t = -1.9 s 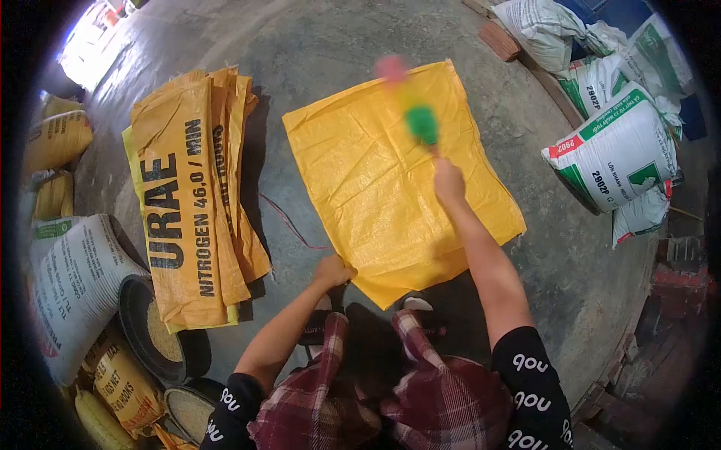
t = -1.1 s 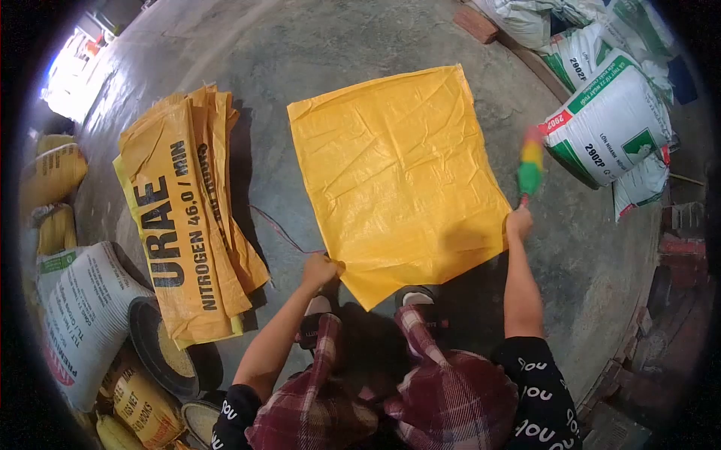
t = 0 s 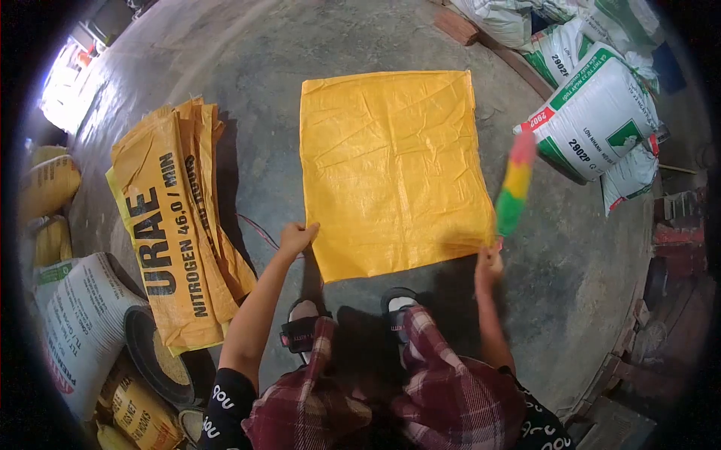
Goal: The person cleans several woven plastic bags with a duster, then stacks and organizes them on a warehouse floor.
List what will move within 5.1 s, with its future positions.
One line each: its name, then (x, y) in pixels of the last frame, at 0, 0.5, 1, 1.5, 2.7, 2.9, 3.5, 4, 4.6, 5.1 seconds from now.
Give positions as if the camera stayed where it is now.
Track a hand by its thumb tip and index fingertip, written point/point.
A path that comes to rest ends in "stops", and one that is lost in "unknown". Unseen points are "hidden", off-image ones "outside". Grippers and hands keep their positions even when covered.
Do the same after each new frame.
pink, yellow and green duster: (515, 191) (537, 90) hidden hidden (357, 245) (507, 206) (466, 123) (435, 90) (461, 164) (502, 203)
yellow woven urea bag: (394, 171) (432, 129) hidden (499, 198) (382, 156) (385, 162) (397, 190) (397, 193) (403, 194) (414, 193)
left hand: (316, 226)/(310, 238) (369, 169)/(334, 143) (482, 104)/(467, 31) (326, 183)/(315, 192) (304, 252)/(309, 251) (307, 256)/(313, 257) (323, 294)/(322, 294) (324, 301)/(326, 296) (326, 298)/(324, 295) (322, 283)/(320, 283)
right hand: (485, 247)/(488, 246) (497, 214)/(499, 217) unknown

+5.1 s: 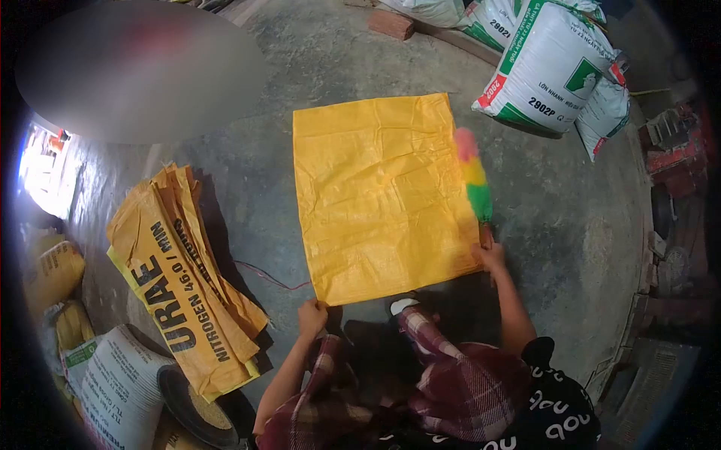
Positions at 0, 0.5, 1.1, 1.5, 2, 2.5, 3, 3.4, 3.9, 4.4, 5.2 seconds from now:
pink, yellow and green duster: (475, 182) outside (210, 254) (277, 276) (286, 262) (356, 181) (466, 153) (516, 173) (475, 257) (513, 276) (487, 213)
yellow woven urea bag: (385, 198) (473, 223) (358, 195) (354, 200) (349, 204) (356, 205) (367, 205) (376, 209) (379, 212) (385, 211) (388, 213)
left hand: (323, 305)/(322, 305) (389, 290)/(374, 251) (227, 289)/(223, 281) (249, 295)/(255, 293) (249, 296)/(261, 296) (242, 294)/(250, 294) (248, 301)/(254, 302) (248, 301)/(247, 296) (247, 299)/(252, 302) (247, 298)/(253, 308) (249, 300)/(258, 312)
right hand: (479, 242)/(485, 234) (396, 175)/(408, 153) (314, 276)/(310, 268) (343, 260)/(347, 258) (351, 228)/(352, 228) (415, 229)/(416, 228) (476, 207)/(475, 213) (525, 222)/(524, 230) (496, 315)/(498, 311) (506, 328)/(506, 327) (508, 272)/(505, 276)

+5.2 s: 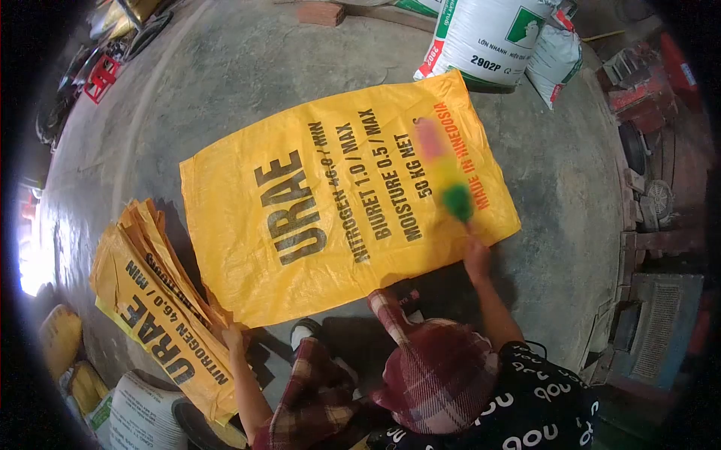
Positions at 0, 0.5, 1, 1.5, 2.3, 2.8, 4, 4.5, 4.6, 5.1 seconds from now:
pink, yellow and green duster: (447, 180) (494, 162) (363, 198) (427, 198) (511, 199) (531, 222) (595, 264) (515, 150) (484, 131) (397, 81)
yellow woven urea bag: (347, 200) (337, 199) (394, 195) (420, 155) (418, 177) (445, 189) (535, 222) stops
orange woven urea bag: (155, 324) (155, 324) (155, 324) (155, 324) (155, 324) (155, 324) (164, 332) (131, 371) (109, 382) (95, 135)
left hand: (232, 316)/(244, 326) (214, 309)/(221, 309) (286, 237)/(293, 192) (542, 222)/(547, 196) (410, 256)/(412, 253) (471, 291)/(466, 290) (218, 372)/(209, 374) unknown
right hand: (481, 234)/(479, 239) (502, 226)/(502, 231) (405, 253)/(406, 263) (484, 257)/(473, 274) (485, 252)/(479, 261) (504, 277)/(496, 276) (536, 260)/(526, 262) (511, 224)/(499, 231) (502, 213)/(488, 222) (509, 204)/(487, 221)

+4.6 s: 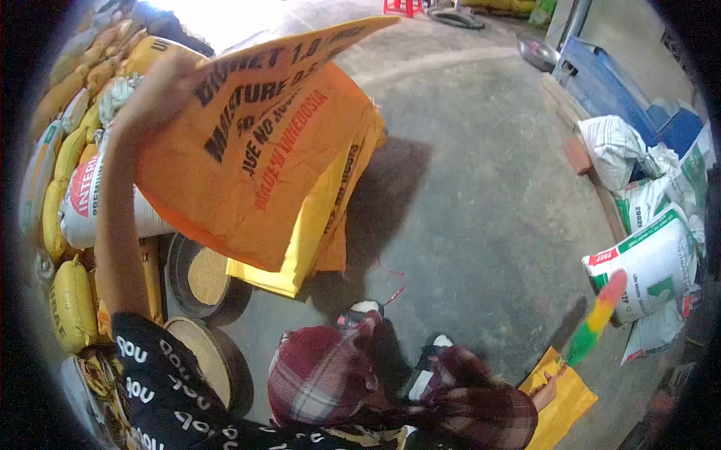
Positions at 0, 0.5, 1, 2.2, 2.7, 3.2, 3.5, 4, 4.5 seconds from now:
pink, yellow and green duster: (594, 323) (602, 260) (535, 265) (497, 299) (443, 290) (436, 286) (570, 280) (558, 243) (574, 246)
orange woven urea bag: (254, 146) (544, 136) (500, 227) (489, 249) (484, 251) (481, 259) stops
right hand: (556, 374)/(543, 373) (583, 356)/(566, 356) (528, 336)/(523, 340) (500, 347)/(498, 351) (478, 333)/(475, 337) (474, 322)/(474, 322) (539, 316)/(535, 318) (541, 276)/(532, 284) (548, 267)/(538, 272)

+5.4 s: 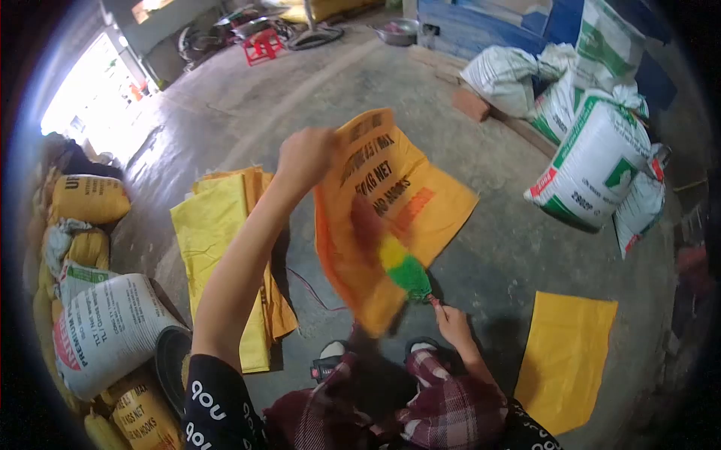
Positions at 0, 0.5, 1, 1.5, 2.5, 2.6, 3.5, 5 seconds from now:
pink, yellow and green duster: (394, 259) (469, 230) (555, 289) (384, 322) (504, 266) (471, 257) (431, 208) (541, 233)
orange woven urea bag: (383, 208) (363, 156) (407, 247) (411, 245) (419, 259) (420, 259) (419, 260) (418, 184)
left hand: (334, 151)/(330, 152) (260, 204)/(273, 193) (349, 328)/(357, 318) (368, 333)/(372, 327) (352, 338)/(354, 336) (363, 341)/(363, 339) (368, 353)/(372, 351) (286, 238)/(290, 233)
right hand: (440, 304)/(444, 314) (492, 244)/(492, 252) (538, 347)/(535, 350) (441, 353)/(443, 359) (507, 321)/(507, 325) (483, 316)/(482, 317) (454, 257)/(457, 257) (527, 309)/(512, 313)

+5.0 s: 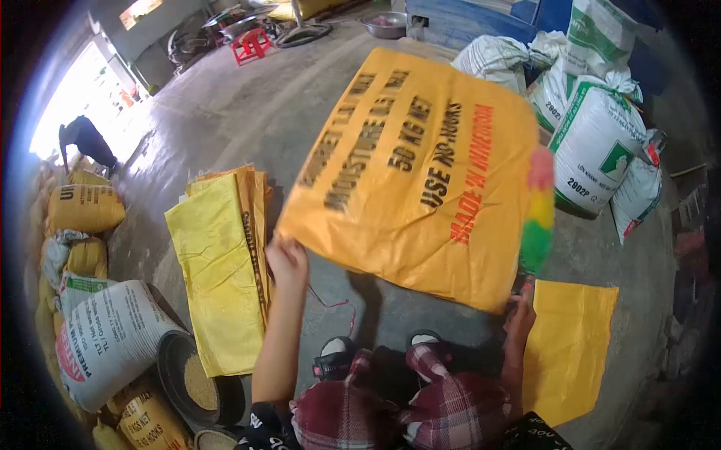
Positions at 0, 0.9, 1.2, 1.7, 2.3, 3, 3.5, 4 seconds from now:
pink, yellow and green duster: (539, 219) (507, 210) (502, 219) (440, 207) (468, 234) (392, 283) (382, 260) (403, 224)
orange woven urea bag: (411, 174) (407, 219) (408, 223) (343, 219) (356, 245) (371, 246) (371, 252) (376, 254)
left hand: (279, 235)/(284, 230) (423, 286)/(420, 280) (418, 290)/(416, 288) (281, 240)/(291, 228) (317, 330)/(325, 335) (331, 333)/(329, 332) (328, 331)/(322, 326) (341, 329)/(339, 328)
right hand: (527, 297)/(513, 302) (520, 296)/(514, 296) (516, 302)/(510, 302) (466, 302)/(462, 300) (473, 300)/(474, 300) (458, 308)/(457, 306) (451, 277)/(454, 280) (464, 243)/(462, 239)

